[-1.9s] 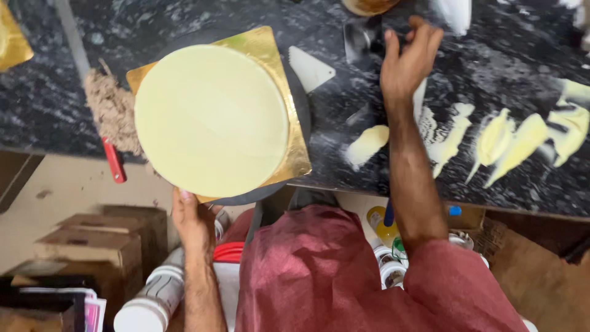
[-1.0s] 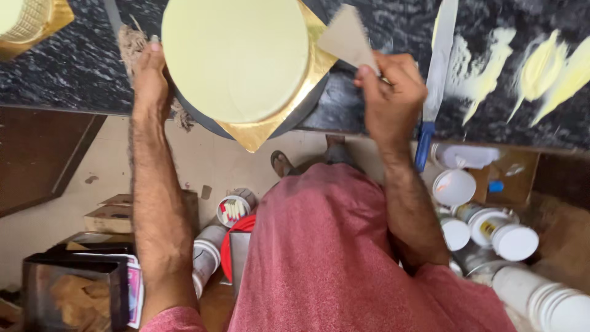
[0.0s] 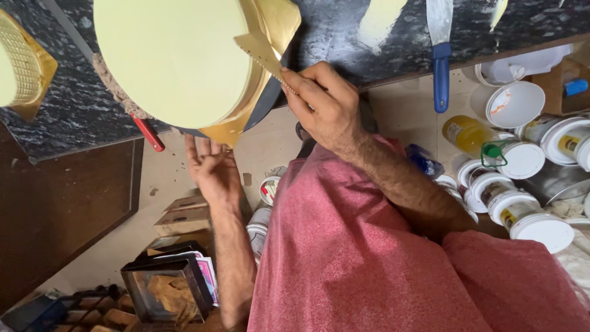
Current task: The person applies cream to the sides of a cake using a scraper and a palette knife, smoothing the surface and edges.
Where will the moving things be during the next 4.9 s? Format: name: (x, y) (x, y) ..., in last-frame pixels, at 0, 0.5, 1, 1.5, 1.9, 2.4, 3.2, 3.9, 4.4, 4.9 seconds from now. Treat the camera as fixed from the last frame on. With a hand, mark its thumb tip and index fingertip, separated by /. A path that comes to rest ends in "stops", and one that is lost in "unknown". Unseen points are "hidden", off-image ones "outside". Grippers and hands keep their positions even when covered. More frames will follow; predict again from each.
round yellow frosted cake on gold board: (175, 48) (178, 44) (176, 42) (175, 42) (178, 39) (175, 42) (208, 37) (178, 52) (208, 56) (195, 59)
dark grey cake turntable: (203, 57) (205, 56) (207, 56) (205, 57) (208, 55) (202, 56) (221, 48) (197, 59) (220, 69) (207, 69)
white triangular serrated scraper: (261, 53) (266, 52) (265, 53) (263, 54) (269, 51) (264, 65) (331, 81) hidden hidden hidden
clear rectangular plastic scraper: outside outside outside outside outside outside outside outside (332, 21) (311, 47)
left hand: (224, 154)/(193, 126) (248, 155)/(228, 118) (273, 163)/(256, 120) (284, 168)/(274, 120) (252, 161)/(230, 123) (283, 177)/(276, 132) (174, 116)/(188, 104) (170, 139)/(180, 125) (124, 85)/(142, 71) (261, 167)/(262, 150)
right hand: (288, 86)/(285, 70) (292, 85)/(290, 68) (290, 85)/(289, 68) (291, 89)/(290, 72) (295, 87)/(294, 70) (287, 97)/(285, 82) (362, 116)/(343, 91) outside (298, 33)/(308, 31) (285, 56)/(293, 62)

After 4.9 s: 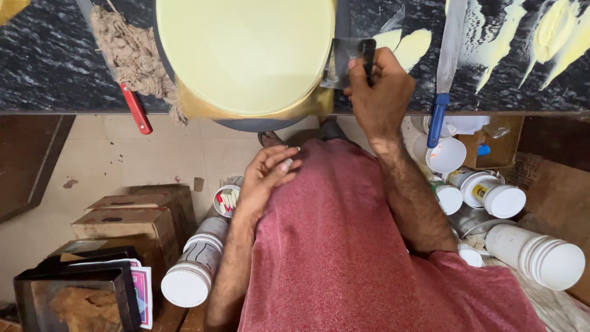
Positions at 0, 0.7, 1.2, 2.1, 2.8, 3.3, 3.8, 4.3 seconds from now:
round yellow frosted cake on gold board: (244, 39) (244, 37) (253, 39) (232, 31) (232, 36) (226, 34) stops
clear rectangular plastic scraper: (348, 63) (380, 50) (379, 50) (376, 49) (353, 54) (350, 51) (357, 47) (351, 52)
left hand: (282, 161)/(282, 145) (236, 155)/(222, 119) (228, 142)/(217, 113) (233, 140)/(217, 107) (244, 143)/(226, 109) (244, 146)/(222, 111) (244, 146)/(228, 115) (249, 148)/(231, 112)
right hand: (353, 59)/(357, 67) (394, 49)/(394, 55) (420, 37)/(415, 29) (371, 72)/(376, 74) (353, 79)/(360, 76) (350, 77)/(358, 72) (360, 76)/(365, 70) (353, 81)/(359, 79)

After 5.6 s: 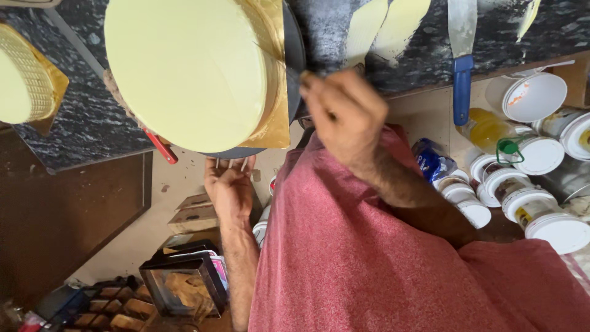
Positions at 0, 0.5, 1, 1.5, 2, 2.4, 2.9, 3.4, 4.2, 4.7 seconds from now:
right hand: (304, 89)/(311, 81) (308, 88)/(313, 79) (307, 85)/(311, 76) (303, 84)/(309, 75) (302, 86)/(309, 81) (314, 67)/(322, 73) (320, 63)/(326, 67) (317, 68)/(324, 73) (302, 86)/(308, 79) (301, 90)/(308, 82)

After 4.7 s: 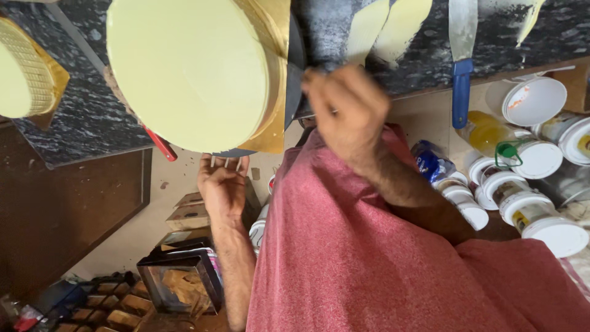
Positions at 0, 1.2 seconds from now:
right hand: (304, 87)/(311, 79) (320, 73)/(326, 75)

